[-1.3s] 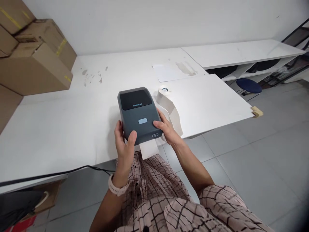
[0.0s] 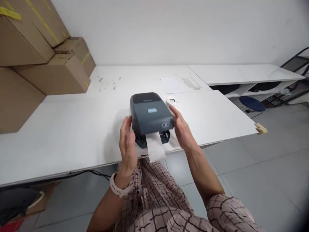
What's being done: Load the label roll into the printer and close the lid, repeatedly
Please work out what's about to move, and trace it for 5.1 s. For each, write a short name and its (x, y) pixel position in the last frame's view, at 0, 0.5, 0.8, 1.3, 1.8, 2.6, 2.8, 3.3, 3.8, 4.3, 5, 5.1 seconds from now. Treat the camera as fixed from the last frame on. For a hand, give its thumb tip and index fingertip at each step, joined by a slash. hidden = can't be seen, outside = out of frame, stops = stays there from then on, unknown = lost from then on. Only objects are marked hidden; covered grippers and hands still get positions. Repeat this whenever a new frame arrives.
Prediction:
dark gray label printer with hinged lid: (151, 119) (145, 104) (146, 105) (144, 105) (143, 105) (145, 105) (142, 99) (143, 106) (142, 106) (145, 104) (149, 121) (148, 122)
small narrow white label roll: (148, 122) (148, 122) (147, 123) (220, 114) (182, 113) stops
large wide white label roll: (172, 104) (172, 104) (172, 104) (172, 104) (172, 104) (151, 109) (145, 110) (146, 117) stops
left hand: (131, 132)/(127, 117) (141, 122)/(132, 108) (139, 123)/(130, 107) (139, 121)/(133, 110) (141, 120)/(134, 110) (137, 124)/(132, 107) (138, 124)/(131, 107) (137, 124)/(132, 108) (148, 134)/(151, 126) (163, 158)/(164, 143) (141, 128)/(128, 119) (143, 129)/(135, 119)
right hand: (176, 117)/(169, 105) (148, 93)/(147, 83) (140, 123)/(143, 123) (222, 116)/(214, 110) (183, 119)/(179, 111) unknown

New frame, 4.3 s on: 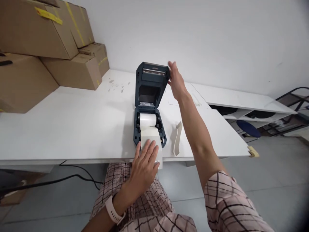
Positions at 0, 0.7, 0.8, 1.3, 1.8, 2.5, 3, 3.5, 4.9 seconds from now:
dark gray label printer with hinged lid: (149, 108) (150, 124) (149, 125) (149, 125) (150, 125) (150, 123) (153, 122) (149, 108) (149, 109)
large wide white label roll: (148, 120) (148, 120) (148, 120) (148, 120) (148, 120) (148, 120) (148, 120) (148, 120) (172, 117)
left hand: (158, 159)/(161, 146) (142, 128)/(132, 118) (144, 129)/(138, 120) (139, 142)/(133, 140) (152, 151)/(149, 159) (138, 139)/(133, 129) (133, 130)/(134, 117) (139, 124)/(137, 112) (138, 124)/(136, 112)
right hand: (174, 63)/(167, 63) (162, 128)/(168, 118) (162, 130)/(163, 122) (162, 132)/(163, 122) (161, 131)/(167, 118) (155, 127)/(161, 113) (176, 130)/(171, 115) (165, 77)/(171, 66) (170, 122)/(166, 106)

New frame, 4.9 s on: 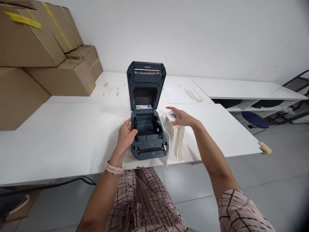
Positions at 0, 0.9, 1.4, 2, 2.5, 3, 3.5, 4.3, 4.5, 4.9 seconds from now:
dark gray label printer with hinged lid: (147, 113) (147, 111) (146, 112) (148, 112) (147, 113) (148, 123) (149, 131) stops
small narrow white label roll: (182, 128) (149, 122) (146, 130) stops
left hand: (135, 131)/(133, 117) (136, 131)/(133, 117) (136, 131)/(134, 117) (139, 129)/(131, 116) (136, 159)/(133, 143) unknown
right hand: (170, 124)/(164, 108) (150, 126)/(141, 120) (149, 149)/(142, 142) (140, 169)/(136, 148) (166, 129)/(160, 109) (175, 97)/(163, 88) (160, 139)/(165, 127) (161, 140)/(165, 128) (157, 135)/(166, 118) (151, 134)/(160, 112)

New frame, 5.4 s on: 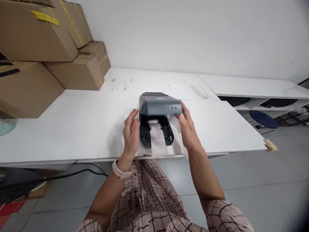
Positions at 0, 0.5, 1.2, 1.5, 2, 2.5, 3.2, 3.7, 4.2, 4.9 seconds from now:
dark gray label printer with hinged lid: (157, 116) (155, 105) (155, 105) (155, 105) (155, 105) (154, 106) (153, 106) (153, 107) (153, 106) (155, 105)
small narrow white label roll: (153, 122) (153, 122) (206, 118) (199, 124) (195, 125) stops
large wide white label roll: (177, 113) (177, 113) (177, 113) (177, 113) (177, 113) (170, 104) (153, 116) stops
left hand: (138, 121)/(138, 110) (147, 121)/(140, 107) (143, 122)/(140, 107) (143, 121)/(140, 107) (144, 121)/(141, 107) (141, 122)/(140, 107) (142, 122)/(139, 107) (141, 120)/(139, 108) (148, 119)/(141, 110) (156, 138)/(138, 122)
right hand: (180, 113)/(178, 99) (160, 92)/(165, 77) (203, 122)/(194, 115) (200, 125)/(198, 120) (181, 117)/(177, 105) (162, 111)/(159, 102) (148, 130)/(144, 121) (148, 137)/(145, 133) (146, 144)/(146, 137) (182, 34)/(164, 48)

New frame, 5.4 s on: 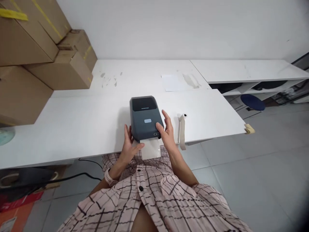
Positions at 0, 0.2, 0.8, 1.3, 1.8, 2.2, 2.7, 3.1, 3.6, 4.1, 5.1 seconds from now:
dark gray label printer with hinged lid: (146, 118) (147, 118) (147, 118) (146, 119) (146, 118) (146, 119) (147, 112) (143, 103) (145, 100) (144, 103) (144, 103)
small narrow white label roll: (183, 118) (183, 118) (183, 118) (183, 118) (183, 118) (183, 118) (183, 118) (183, 118) (183, 118) (183, 118) (157, 108)
large wide white label roll: (144, 114) (144, 114) (144, 114) (144, 114) (144, 114) (144, 114) (144, 114) (144, 114) (143, 113) (168, 100) (169, 104)
left hand: (143, 139)/(125, 123) (141, 129)/(130, 118) (142, 136)/(131, 124) (151, 149)/(147, 154) (131, 133)/(129, 126) (132, 134)/(130, 123) (129, 118)/(127, 105) (135, 120)/(131, 110) stops
right hand: (158, 121)/(162, 109) (156, 124)/(160, 115) (156, 127)/(161, 117) (154, 125)/(161, 112) (149, 123)/(158, 106) (166, 123)/(164, 114) (169, 107)/(168, 94) (140, 87)/(146, 66) (143, 122)/(130, 103) (167, 105)/(164, 88) (159, 115)/(151, 106)

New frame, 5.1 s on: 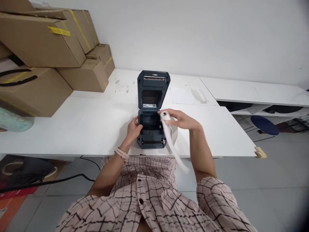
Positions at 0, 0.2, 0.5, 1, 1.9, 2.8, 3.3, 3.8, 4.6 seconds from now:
dark gray label printer with hinged lid: (152, 111) (153, 110) (153, 110) (153, 110) (153, 122) (152, 125) (152, 126) (152, 126) (153, 111)
small narrow white label roll: (165, 117) (149, 122) (148, 125) (151, 126) stops
left hand: (141, 126)/(139, 117) (142, 126)/(140, 116) (142, 126)/(140, 117) (148, 123)/(141, 114) (151, 148)/(138, 131) (144, 145)/(139, 140) (156, 150)/(149, 160) (137, 139)/(137, 137) (145, 124)/(141, 114)
right hand: (166, 124)/(159, 115) (149, 123)/(143, 119) (151, 131)/(146, 130) (151, 147)/(146, 141) (173, 113)/(167, 102) (161, 133)/(165, 123) (160, 133)/(165, 122) (155, 131)/(165, 116) (162, 102)/(166, 91)

